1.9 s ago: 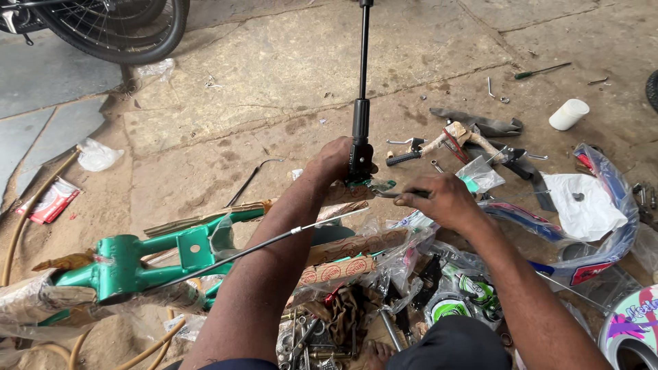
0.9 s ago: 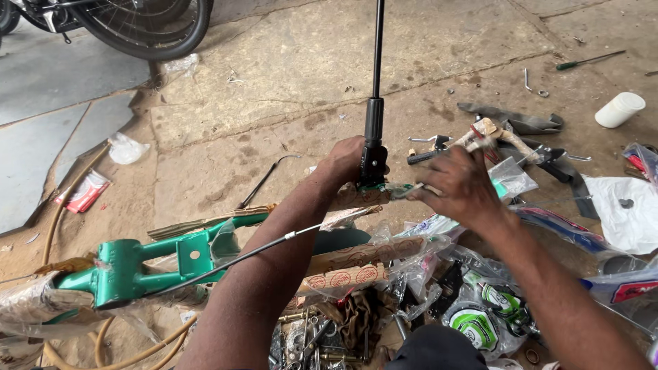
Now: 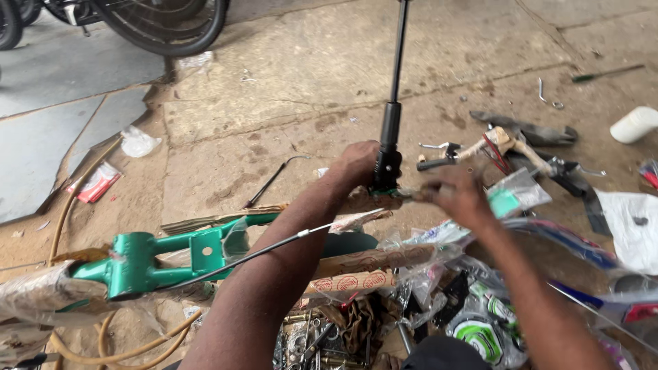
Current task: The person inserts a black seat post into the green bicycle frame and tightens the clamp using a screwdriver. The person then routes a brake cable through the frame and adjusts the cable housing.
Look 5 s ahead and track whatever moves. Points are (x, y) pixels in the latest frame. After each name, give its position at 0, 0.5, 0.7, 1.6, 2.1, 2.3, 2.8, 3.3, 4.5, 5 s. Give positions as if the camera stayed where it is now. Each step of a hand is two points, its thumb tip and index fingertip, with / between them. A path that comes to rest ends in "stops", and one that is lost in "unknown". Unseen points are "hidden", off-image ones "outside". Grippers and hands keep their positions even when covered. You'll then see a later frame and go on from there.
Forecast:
silver combination wrench: (432, 186) (434, 149) (433, 148) (446, 178) (416, 197) (417, 210) (436, 162) (442, 161) (436, 189) (439, 162)
right hand: (413, 194)/(417, 189) (411, 189)/(421, 184) (415, 194)/(428, 186) (416, 195)/(422, 178) (409, 207)/(415, 201) (407, 214)/(414, 204) (411, 197)/(420, 193) (411, 201)/(423, 186) (410, 203)/(418, 191) (416, 196)/(426, 186)

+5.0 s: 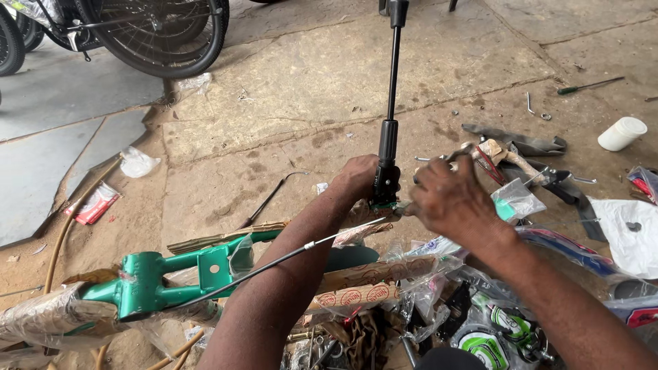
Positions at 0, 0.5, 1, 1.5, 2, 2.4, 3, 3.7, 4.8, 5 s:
silver combination wrench: (437, 175) (422, 178) (428, 178) (445, 195) (440, 172) (425, 206) (438, 170) (429, 220) (431, 173) (431, 175)
right hand: (416, 209)/(425, 199) (403, 212)/(413, 205) (411, 206)/(420, 199) (420, 213)/(433, 197) (411, 206)/(423, 188) (412, 211)/(423, 202) (412, 211)/(425, 193) (417, 224)/(425, 213) (409, 200)/(423, 202) (418, 201)/(426, 203)

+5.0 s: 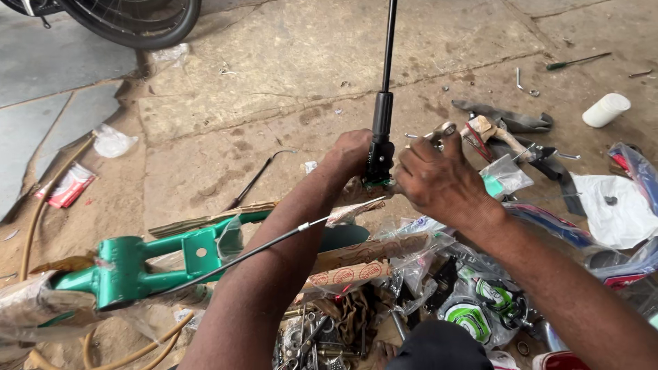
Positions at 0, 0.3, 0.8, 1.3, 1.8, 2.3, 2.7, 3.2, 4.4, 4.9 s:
silver combination wrench: (424, 150) (421, 193) (432, 164) (436, 154) (433, 142) (430, 159) (416, 187) (430, 163) (436, 145) (412, 143)
right hand: (410, 177)/(418, 179) (407, 196)/(416, 185) (404, 186)/(416, 172) (407, 188)/(415, 170) (407, 182)/(415, 172) (411, 184)/(419, 171) (406, 192)/(412, 185) (407, 184)/(419, 173) (407, 183)/(416, 162) (393, 180)/(400, 171)

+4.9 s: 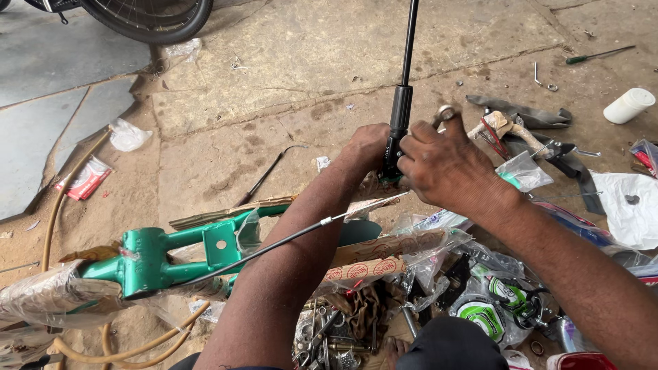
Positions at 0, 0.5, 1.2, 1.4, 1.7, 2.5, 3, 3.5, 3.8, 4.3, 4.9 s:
silver combination wrench: (430, 138) (439, 132) (434, 139) (437, 180) (442, 180) (453, 196) (443, 172) (451, 159) (444, 157) (445, 172) (445, 144)
right hand: (410, 175)/(417, 166) (417, 170)/(427, 166) (410, 175)/(428, 176) (418, 180)/(435, 172) (422, 197)/(435, 175) (438, 200)/(449, 187) (416, 188)/(430, 168) (424, 188)/(435, 171) (432, 171)/(437, 172) (419, 185)/(433, 171) (425, 175)/(439, 173)

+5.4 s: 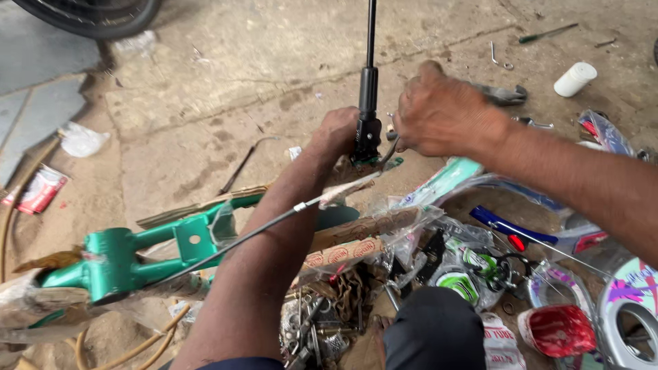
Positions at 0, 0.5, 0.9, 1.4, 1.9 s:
silver combination wrench: (401, 128) (421, 145) (405, 160) (607, 319) (527, 343)
left hand: (370, 141)/(368, 137) (369, 144)/(371, 141) (371, 141)/(365, 138) (368, 142)/(365, 128) (345, 131)/(346, 119)
right hand: (410, 129)/(440, 122) (414, 155)/(441, 138) (403, 166)/(422, 156) (568, 313)/(562, 309) (513, 331)/(512, 322)

